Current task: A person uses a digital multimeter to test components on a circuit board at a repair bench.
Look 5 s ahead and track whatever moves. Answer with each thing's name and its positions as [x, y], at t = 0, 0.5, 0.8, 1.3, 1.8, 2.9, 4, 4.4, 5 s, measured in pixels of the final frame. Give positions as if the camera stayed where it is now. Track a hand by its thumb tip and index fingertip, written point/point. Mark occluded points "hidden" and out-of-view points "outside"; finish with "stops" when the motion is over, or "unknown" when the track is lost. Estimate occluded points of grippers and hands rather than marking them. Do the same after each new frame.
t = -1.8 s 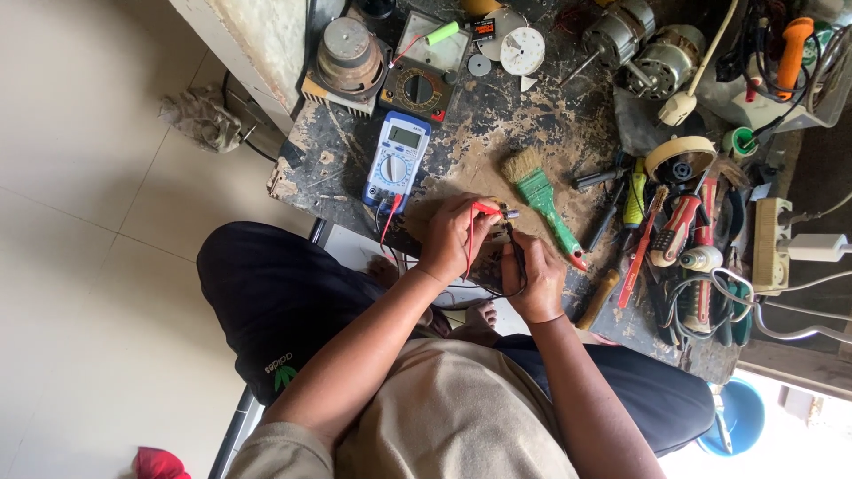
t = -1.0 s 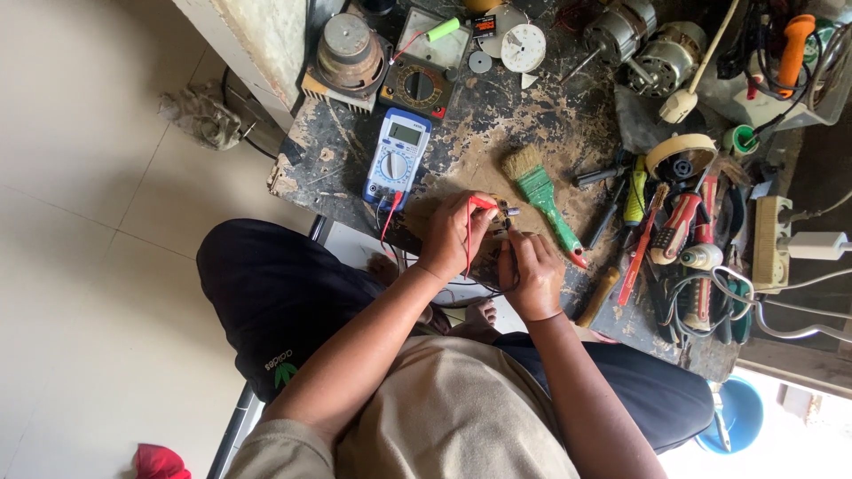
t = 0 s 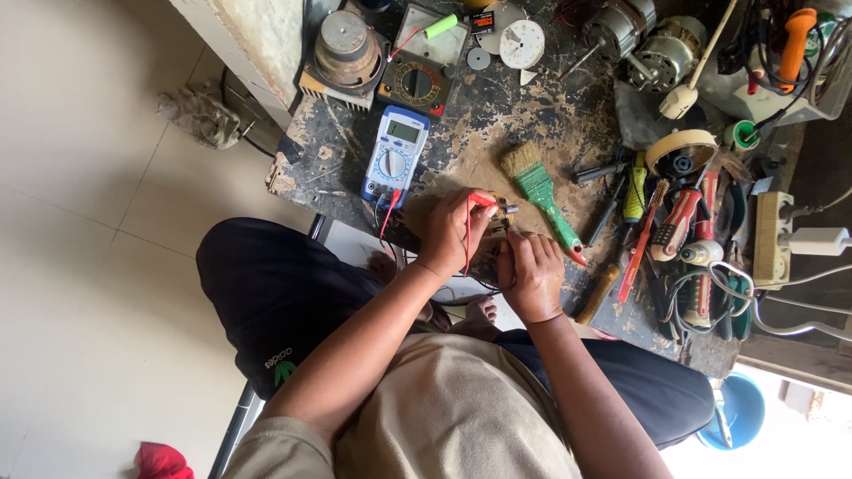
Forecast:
right hand: [504, 242]/[508, 236] [506, 242]/[509, 236] [504, 240]/[508, 230] [503, 246]/[512, 232] [504, 247]/[513, 247] [505, 247]/[514, 254] [508, 247]/[515, 257] [505, 252]/[515, 262] [509, 245]/[520, 254]

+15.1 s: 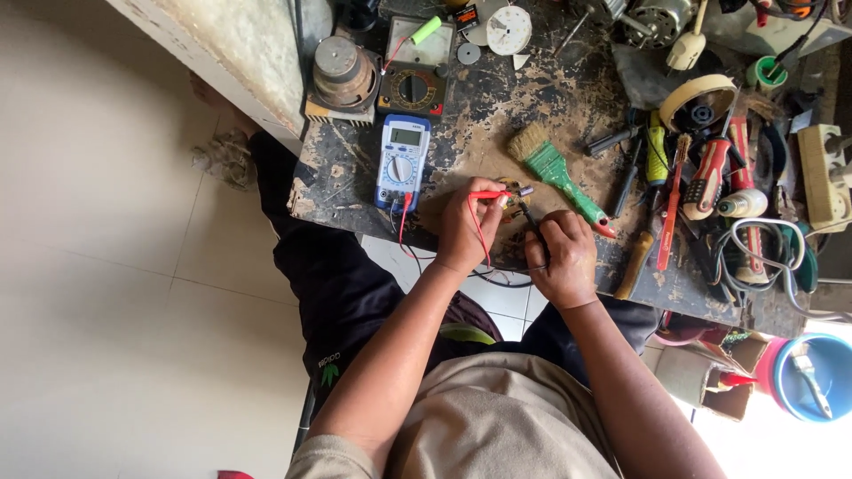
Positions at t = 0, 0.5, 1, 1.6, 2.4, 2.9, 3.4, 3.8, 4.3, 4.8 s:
red multimeter probe: [487, 194] [488, 195] [488, 194] [492, 193] [492, 191] [492, 192] [493, 192] [491, 192] [469, 210] [462, 230]
black multimeter probe: [530, 220] [531, 221] [532, 220] [528, 220] [531, 219] [530, 219] [530, 219] [543, 217] [572, 263] [570, 234]
left hand: [506, 195]/[502, 191] [505, 196]/[502, 194] [506, 195]/[501, 193] [509, 195]/[508, 190] [505, 193]/[511, 188] [506, 192]/[510, 188] [507, 194]/[512, 190] [503, 192]/[509, 188] [476, 205]/[484, 195] [468, 228]/[476, 218]
right hand: [529, 231]/[540, 240] [527, 229]/[539, 239] [529, 228]/[540, 238] [525, 231]/[539, 239] [528, 229]/[541, 239] [529, 231]/[541, 240] [528, 230]/[541, 239] [546, 225]/[546, 230] [563, 253]/[560, 249] [558, 231]/[560, 218]

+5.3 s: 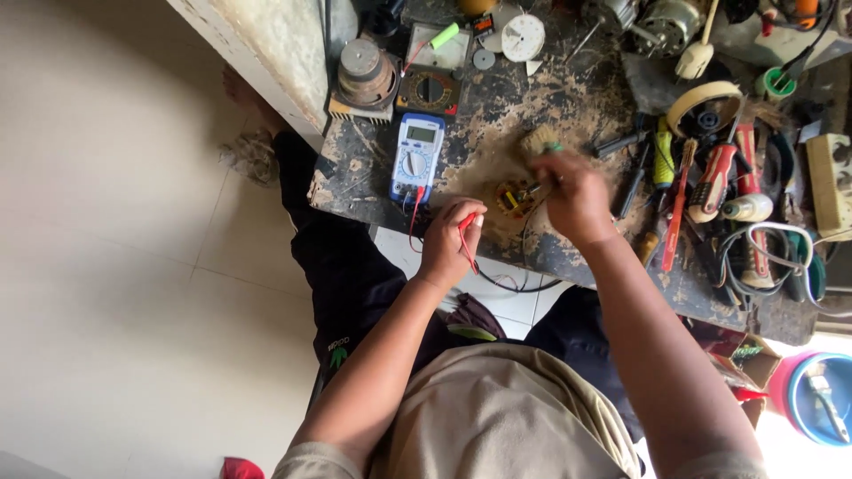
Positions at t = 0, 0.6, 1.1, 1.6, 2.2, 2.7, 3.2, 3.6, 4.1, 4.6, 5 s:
red multimeter probe: [469, 221] [470, 222] [469, 223] [469, 223] [468, 211] [516, 187] [519, 193] stops
black multimeter probe: [549, 186] [549, 222] [580, 206] [595, 209] [595, 203] [586, 204] [589, 207] [591, 209] [592, 203] [590, 201] [588, 196]
round circuit board: [516, 198] [518, 211] [537, 184] stops
left hand: [478, 216]/[483, 211] [477, 220]/[484, 214] [476, 219]/[485, 214] [477, 220]/[485, 215] [478, 215]/[485, 203] [535, 187]/[533, 180] [532, 193]/[536, 188] stops
right hand: [534, 170]/[527, 164] [529, 219]/[533, 208] [565, 195]/[566, 184] [580, 193]/[577, 176] [586, 195]/[575, 193] [570, 196]/[573, 195] [572, 198]/[574, 198] [570, 200]/[573, 199] [571, 193]/[573, 194] stops

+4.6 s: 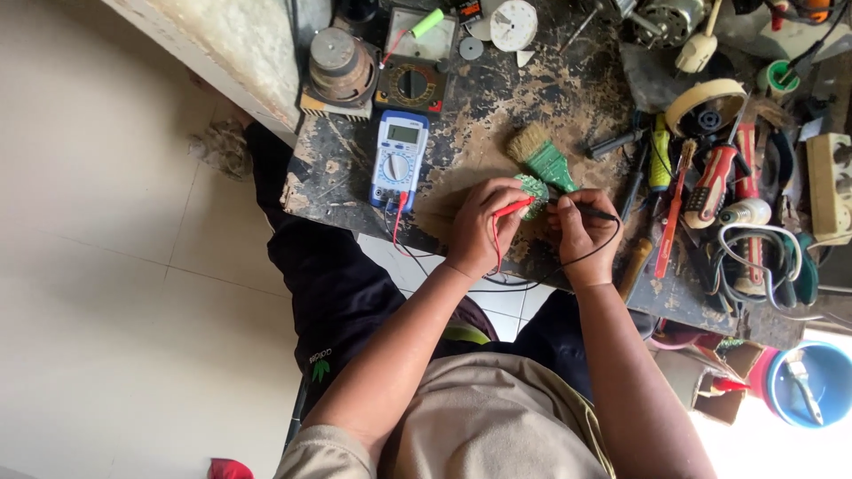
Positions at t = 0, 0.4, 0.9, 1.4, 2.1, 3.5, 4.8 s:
black multimeter probe: [583, 209] [581, 204] [592, 197] [583, 212] [582, 211] [582, 213] [558, 217]
right hand: [563, 198]/[563, 201] [563, 197]/[563, 200] [562, 194]/[563, 195] [559, 202]/[563, 202] [559, 203]/[562, 203] [559, 205]/[564, 201] [535, 209]/[540, 196]

